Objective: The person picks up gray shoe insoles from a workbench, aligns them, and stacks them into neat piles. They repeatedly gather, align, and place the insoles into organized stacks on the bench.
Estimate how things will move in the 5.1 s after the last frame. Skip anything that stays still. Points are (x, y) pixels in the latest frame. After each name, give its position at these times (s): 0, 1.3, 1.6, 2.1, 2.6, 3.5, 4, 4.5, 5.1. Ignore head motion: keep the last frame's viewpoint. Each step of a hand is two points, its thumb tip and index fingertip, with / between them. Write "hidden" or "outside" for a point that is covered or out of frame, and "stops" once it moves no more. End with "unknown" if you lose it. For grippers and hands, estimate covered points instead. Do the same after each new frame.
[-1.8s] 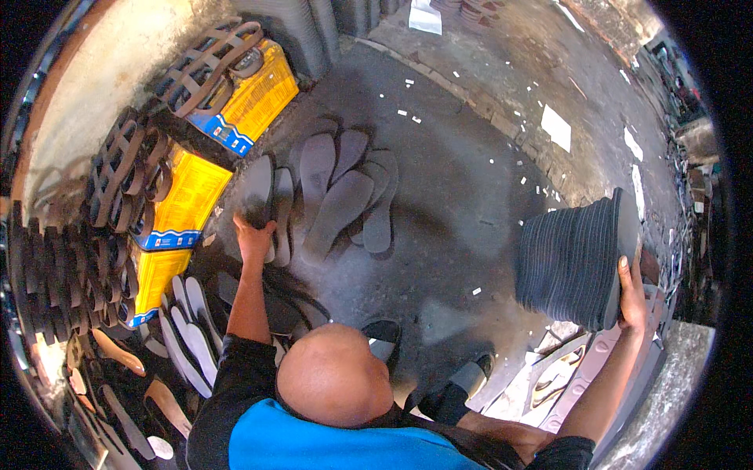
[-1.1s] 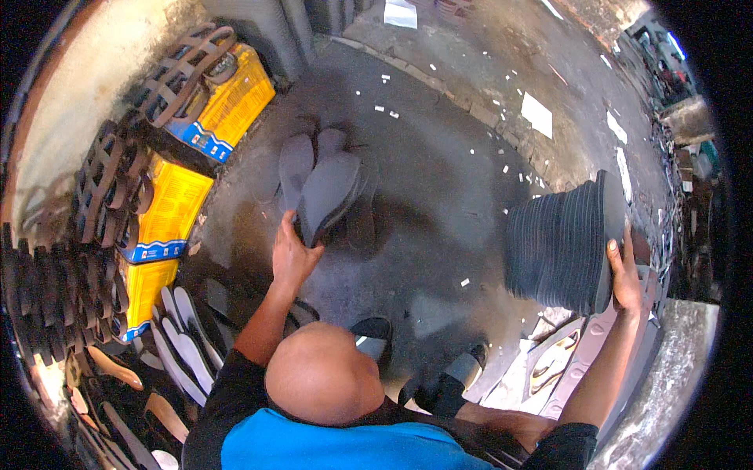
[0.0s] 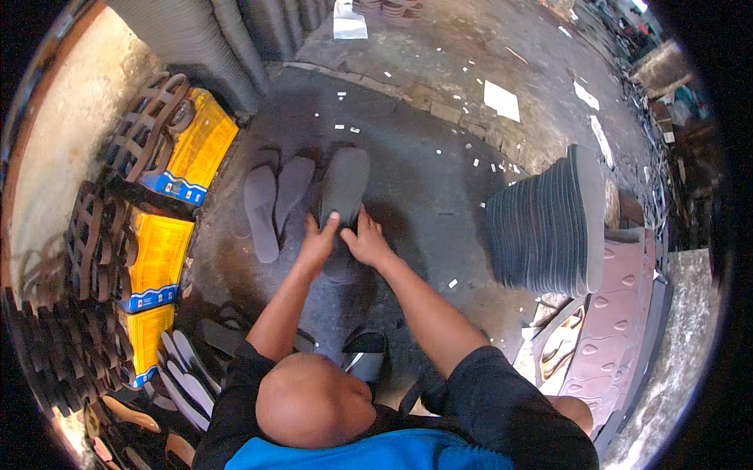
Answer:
tall stack of gray insoles: (547, 226) (547, 226) (547, 226) (547, 226) (547, 226) (547, 226) (574, 214) (592, 222) (555, 227)
bunch of gray insoles: (345, 194) (403, 261) (423, 236) (409, 229) (434, 215) (631, 167) hidden hidden hidden
small bunch of gray insoles: (261, 209) (261, 209) (261, 209) (262, 179) (330, 188) hidden hidden hidden hidden
left hand: (332, 214)/(309, 216) (400, 305)/(387, 219) (334, 246)/(315, 210) (263, 207)/(242, 176) (315, 217)/(297, 188) (648, 148)/(621, 125) (491, 207)/(478, 224) (513, 225)/(478, 220) (517, 236)/(482, 214)
right hand: (337, 231)/(362, 209) (394, 281)/(407, 253) (402, 276)/(436, 238) (414, 266)/(445, 236) (439, 265)/(478, 219) (663, 192)/(649, 165) (637, 200)/(633, 189) (655, 198)/(641, 192) (558, 229)/(578, 225)

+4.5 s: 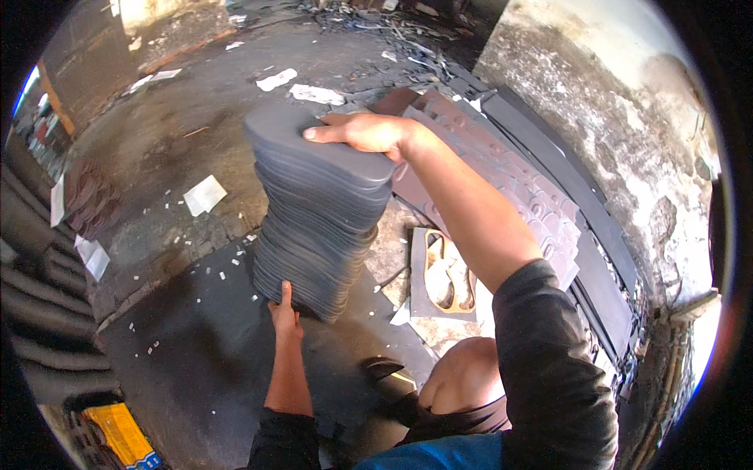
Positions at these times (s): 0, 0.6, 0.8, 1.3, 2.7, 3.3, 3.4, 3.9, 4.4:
tall stack of gray insoles: (318, 211) (324, 229) (329, 228) (329, 229) hidden hidden hidden hidden hidden
stack of dark gray insoles: hidden hidden hidden hidden (252, 381) (246, 365) (237, 364) (245, 368) (239, 363)
bunch of gray insoles: hidden hidden hidden hidden (294, 295) (294, 295) (294, 295) (281, 292) (287, 319)
left hand: (286, 282)/(276, 296) (305, 276)/(273, 290) (297, 283)/(270, 292) (307, 284)/(299, 285) (276, 393)/(252, 386) (259, 377)/(237, 388) (263, 373)/(232, 387) (268, 368)/(229, 391) (277, 357)/(226, 380)
right hand: (306, 138)/(316, 133) (325, 230)/(346, 195) (327, 228)/(355, 195) (316, 263)/(336, 223) (278, 374)/(249, 335) (271, 376)/(261, 340) (277, 379)/(261, 347) (288, 322)/(292, 271) (284, 314)/(300, 302)

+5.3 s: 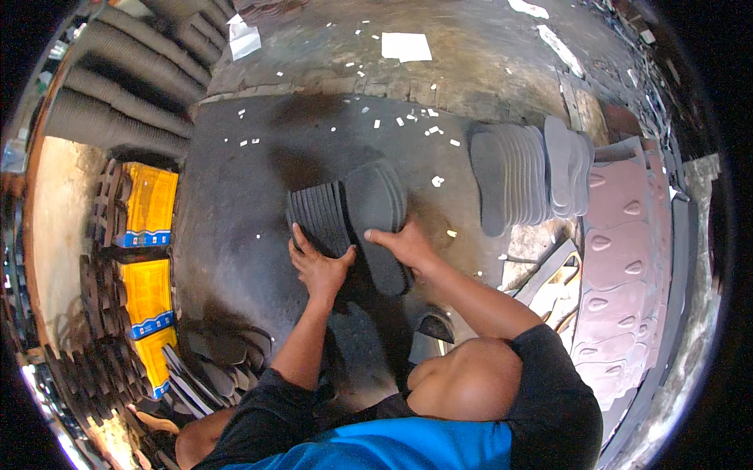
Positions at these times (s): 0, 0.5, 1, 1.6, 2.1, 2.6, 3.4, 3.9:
stack of dark gray insoles: (320, 220) (343, 228) (333, 209) (323, 201) (335, 206) (322, 186) (323, 192) (323, 192)
small bunch of gray insoles: (560, 164) (560, 164) (560, 164) (560, 164) (560, 164) (560, 164) (580, 148) (415, 171)
left hand: (352, 251)/(292, 226) (332, 243)/(291, 236) (327, 248)/(299, 224) (314, 242)/(291, 227) (291, 226)/(282, 220) (313, 197)/(289, 181) (440, 227)/(433, 203) (423, 205)/(385, 186)
right hand: (368, 232)/(394, 209) (367, 234)/(399, 200) (374, 233)/(395, 175) (371, 223)/(393, 190) (365, 201)/(381, 192) (480, 154)/(500, 149) (552, 171)/(579, 182) (498, 174)/(519, 174)

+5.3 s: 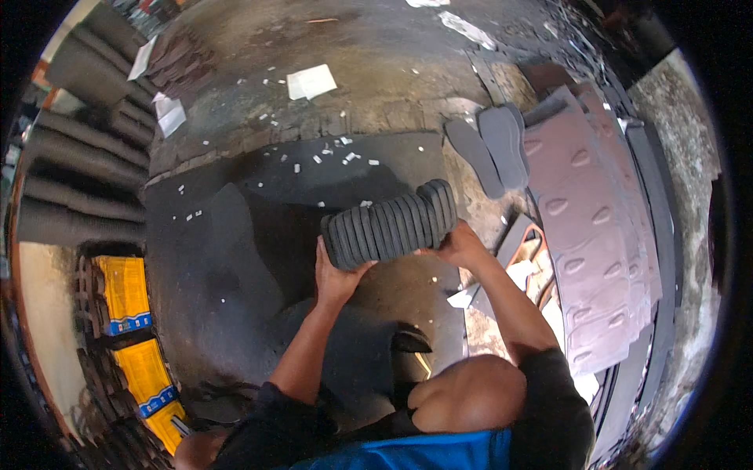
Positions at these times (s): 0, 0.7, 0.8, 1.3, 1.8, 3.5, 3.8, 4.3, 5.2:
stack of dark gray insoles: (256, 247) (256, 247) (256, 247) (253, 247) (250, 205) stops
stack of gray insoles: (388, 226) (374, 214) (366, 210) (343, 220) (299, 189) stops
thin bunch of gray insoles: (497, 149) (497, 149) (497, 149) (497, 149) (497, 149) (381, 252) (382, 254) (390, 250) (385, 256)
left hand: (373, 260)/(333, 230) (340, 237)/(337, 236) (336, 242)/(343, 239) (267, 284)/(272, 278) (274, 236)/(276, 229) (387, 264)/(367, 251) (379, 264)/(365, 252) (387, 270)/(376, 261) (386, 263)/(364, 258)
right hand: (417, 252)/(441, 201) (405, 211)/(417, 188) (387, 206)/(395, 181) (369, 211)/(364, 212) (318, 194)/(327, 190) (383, 284)/(396, 255) (385, 276)/(394, 252) (398, 260)/(411, 243) (403, 271)/(412, 241)

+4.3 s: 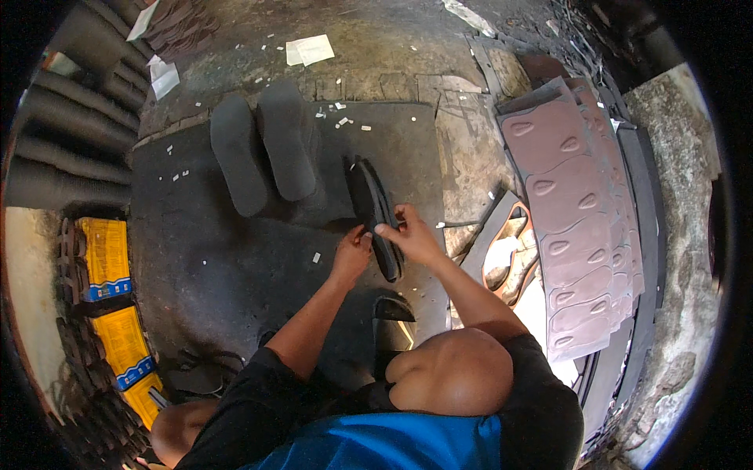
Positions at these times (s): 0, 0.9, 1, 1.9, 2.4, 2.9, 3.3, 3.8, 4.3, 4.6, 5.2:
stack of dark gray insoles: (239, 155) (239, 155) (239, 155) (239, 155) (239, 155) (239, 155) (239, 155) (239, 155) (242, 161) (246, 156) (257, 159)
thin bunch of gray insoles: (376, 217) (371, 223) (371, 226) (382, 213) (372, 210) (346, 143) (282, 128) (261, 114) hidden hidden hidden
left hand: (373, 236)/(362, 227) (373, 227)/(350, 223) (372, 226)/(353, 222) (363, 227)/(351, 217) (381, 227)/(364, 220) (318, 160)/(271, 143) (246, 150)/(245, 156) (270, 139)/(222, 117) (256, 152)/(217, 162) (262, 156)/(218, 163) (228, 180)/(247, 184)
right hand: (385, 224)/(399, 210) (389, 236)/(399, 209) (383, 245)/(389, 214) (399, 227)/(407, 205) (375, 248)/(389, 209) (355, 153)/(356, 154) (283, 124)/(302, 133) (322, 116)/(335, 118) (290, 137)/(304, 125) (298, 127)/(308, 114) (325, 131)/(331, 144)

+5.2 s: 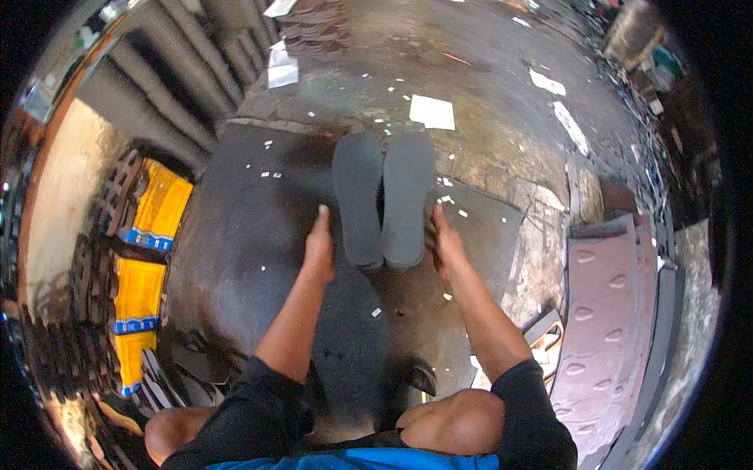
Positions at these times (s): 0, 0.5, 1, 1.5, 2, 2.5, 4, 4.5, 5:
stack of dark gray insoles: (359, 200) (317, 179) (285, 159) stops
stack of gray insoles: (407, 200) (361, 171) (309, 148) stops
bunch of gray and black insoles: hidden hidden hidden (167, 387) (164, 397) (163, 394) (245, 332) (259, 313) (288, 353)
left hand: (327, 209)/(337, 217) (317, 205)/(336, 206) (242, 262)/(238, 260) (200, 394)/(163, 405) (187, 403)/(149, 404) (185, 417)/(155, 403) (263, 361)/(209, 318) (264, 349)/(233, 324) (261, 336)/(256, 322)
right hand: (435, 206)/(429, 215) (381, 196)/(374, 206) (350, 189)/(347, 196) (361, 268)/(358, 249) (229, 246)/(228, 220) (232, 311)/(230, 287) (271, 355)/(249, 294) (280, 341)/(269, 298) (313, 331)/(279, 322)

